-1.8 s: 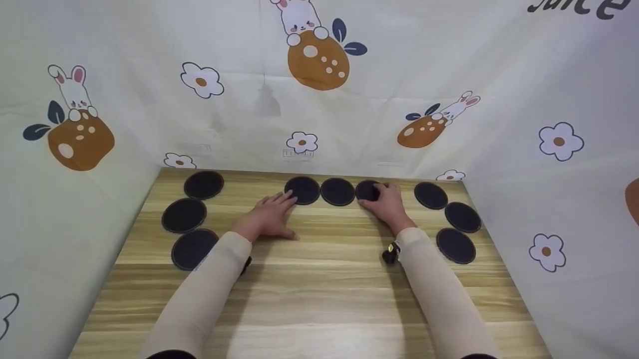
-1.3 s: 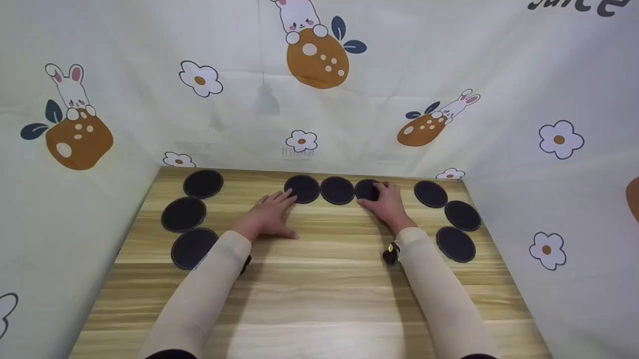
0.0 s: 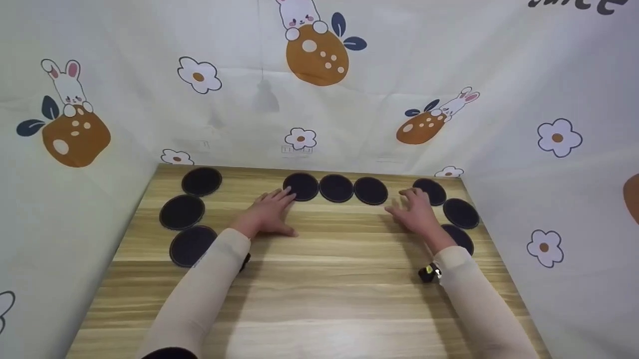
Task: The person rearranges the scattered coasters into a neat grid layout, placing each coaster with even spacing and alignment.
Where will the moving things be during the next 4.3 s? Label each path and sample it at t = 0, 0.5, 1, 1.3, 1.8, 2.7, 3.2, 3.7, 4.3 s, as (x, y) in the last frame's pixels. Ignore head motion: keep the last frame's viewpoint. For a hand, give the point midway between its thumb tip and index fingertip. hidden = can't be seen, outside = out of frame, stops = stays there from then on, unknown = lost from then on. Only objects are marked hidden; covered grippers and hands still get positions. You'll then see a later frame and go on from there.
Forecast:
round black coaster: (455, 240) (455, 240) (453, 241) (452, 241) (450, 240) (431, 232) (414, 227) (390, 221) (374, 219)
right hand: (390, 204) (437, 224) (448, 238) (446, 240) (444, 241) (424, 236) (408, 229) (385, 224) (369, 221)

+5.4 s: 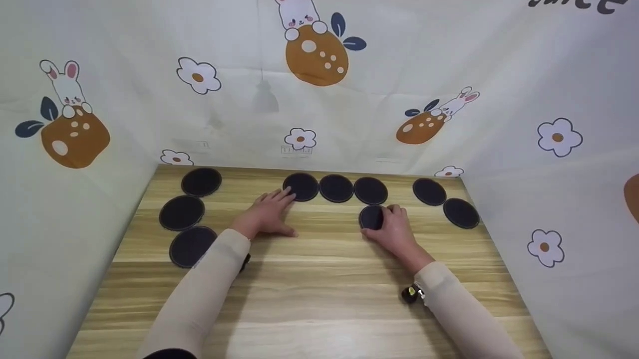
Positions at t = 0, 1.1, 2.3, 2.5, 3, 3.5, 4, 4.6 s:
round black coaster: (461, 213) (461, 213) (461, 213) (460, 212) (460, 212) (459, 212) (457, 211) (449, 207)
right hand: (369, 223) (369, 222) (443, 203) (454, 206) (452, 209) (451, 212) (448, 214) (440, 207)

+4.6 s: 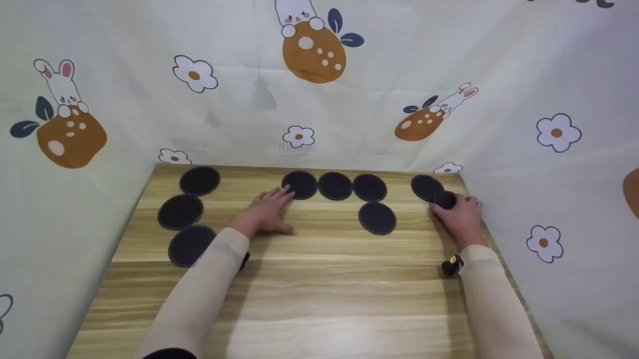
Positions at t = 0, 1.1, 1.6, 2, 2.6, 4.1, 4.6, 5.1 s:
round black coaster: (448, 203) (399, 199) (377, 204) (358, 206) (344, 206) (337, 214) stops
right hand: (439, 204) (391, 201) (368, 206) (350, 208) (335, 208) (326, 217) stops

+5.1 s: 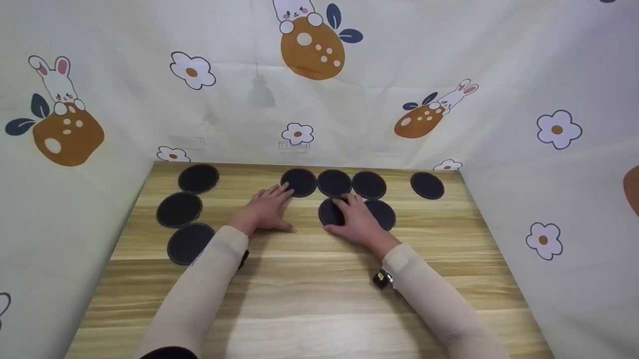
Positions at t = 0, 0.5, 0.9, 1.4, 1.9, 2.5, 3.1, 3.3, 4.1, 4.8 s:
right hand: (325, 216) (325, 216) (348, 203) (369, 204) stops

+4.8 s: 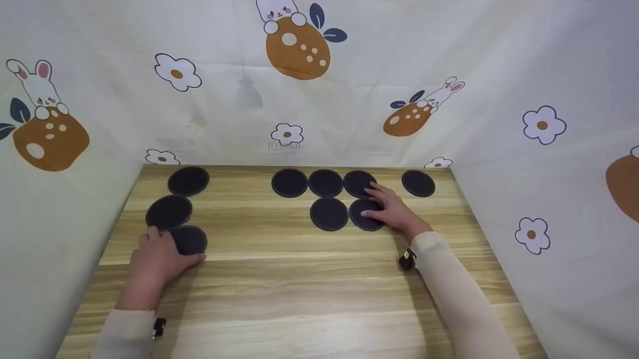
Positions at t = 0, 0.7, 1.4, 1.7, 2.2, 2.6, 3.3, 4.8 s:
round black coaster: (185, 243) (188, 243) (226, 227) (242, 218) (272, 210) (286, 206) (290, 205) (290, 214)
left hand: (179, 249) (183, 250) (221, 232) (238, 220) (268, 212) (281, 208) (286, 208) (288, 216)

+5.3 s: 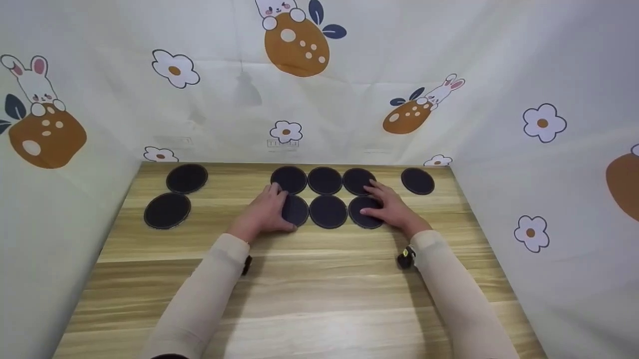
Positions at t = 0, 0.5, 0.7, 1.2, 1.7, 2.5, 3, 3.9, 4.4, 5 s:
round black coaster: (168, 210) (168, 210) (168, 210) (168, 210) (168, 210) (169, 209) (169, 210) (198, 205) (220, 209) (246, 217)
left hand: (287, 214) (288, 215) (289, 215) (260, 199) (181, 195) (167, 213) (169, 214) (196, 207) (217, 213) (242, 220)

